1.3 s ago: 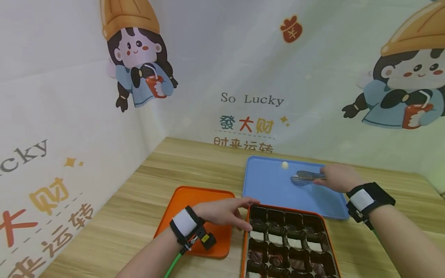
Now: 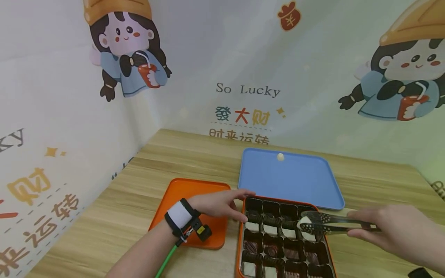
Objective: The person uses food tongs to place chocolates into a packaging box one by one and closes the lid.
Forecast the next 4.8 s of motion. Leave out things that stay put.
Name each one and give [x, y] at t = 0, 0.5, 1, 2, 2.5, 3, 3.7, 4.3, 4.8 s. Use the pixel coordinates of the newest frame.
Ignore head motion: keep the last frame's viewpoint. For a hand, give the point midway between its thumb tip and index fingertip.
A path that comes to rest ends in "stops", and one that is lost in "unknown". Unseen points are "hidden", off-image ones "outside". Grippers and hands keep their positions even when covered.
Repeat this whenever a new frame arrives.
metal food tongs: [344, 224] [337, 267] [314, 277] [322, 228] [309, 163] [297, 158] [296, 158] [334, 193] [358, 260]
teardrop-shaped white chocolate: [304, 224] [297, 272] [294, 272] [295, 277] stops
round white chocolate: [281, 157] [281, 157] [281, 157] [281, 157] [281, 157] [280, 157] [279, 154] [298, 189] [318, 261]
right hand: [330, 222] [326, 263] [317, 263] [318, 227] [301, 167] [291, 162] [289, 161] [323, 190] [351, 256]

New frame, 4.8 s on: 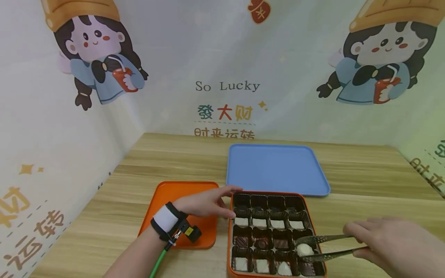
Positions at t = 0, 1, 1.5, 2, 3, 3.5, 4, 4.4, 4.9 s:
metal food tongs: [341, 246] [319, 255] [313, 264] [336, 219] [319, 185] [321, 186] [324, 186] [333, 189] [333, 189]
round white chocolate: [305, 250] [307, 267] stops
left hand: [232, 197] [233, 197] [232, 196] [232, 197] [232, 198] [232, 199] [232, 198] [221, 194] [154, 195]
right hand: [334, 242] [312, 244] [315, 239] [323, 215] [309, 185] [309, 184] [313, 180] [309, 188] [304, 197]

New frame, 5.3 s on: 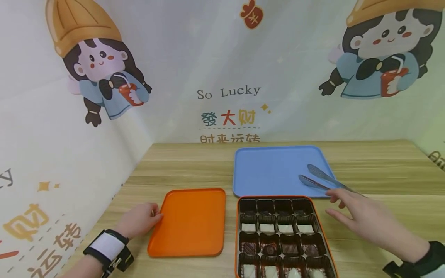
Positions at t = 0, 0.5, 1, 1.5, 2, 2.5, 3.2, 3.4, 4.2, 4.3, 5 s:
orange square box lid: [191, 221] [187, 215] [209, 195] [263, 209] [278, 204] [284, 189] [283, 234] stops
left hand: [160, 211] [160, 196] [176, 180] [219, 185] [224, 181] [231, 183] [236, 216] [236, 218] [234, 232] [234, 232] [236, 202]
right hand: [312, 199] [314, 202] [298, 190] [288, 199] [303, 198] [306, 184] [301, 213] [300, 216] [310, 231] [310, 231] [298, 203]

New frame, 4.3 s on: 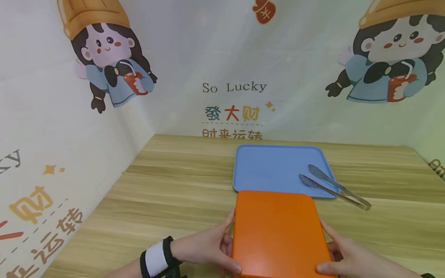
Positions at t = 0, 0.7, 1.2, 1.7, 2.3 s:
left hand: [232, 227] [236, 197] [241, 190] [240, 189] unknown
right hand: [308, 230] [298, 202] [294, 197] [295, 199] unknown

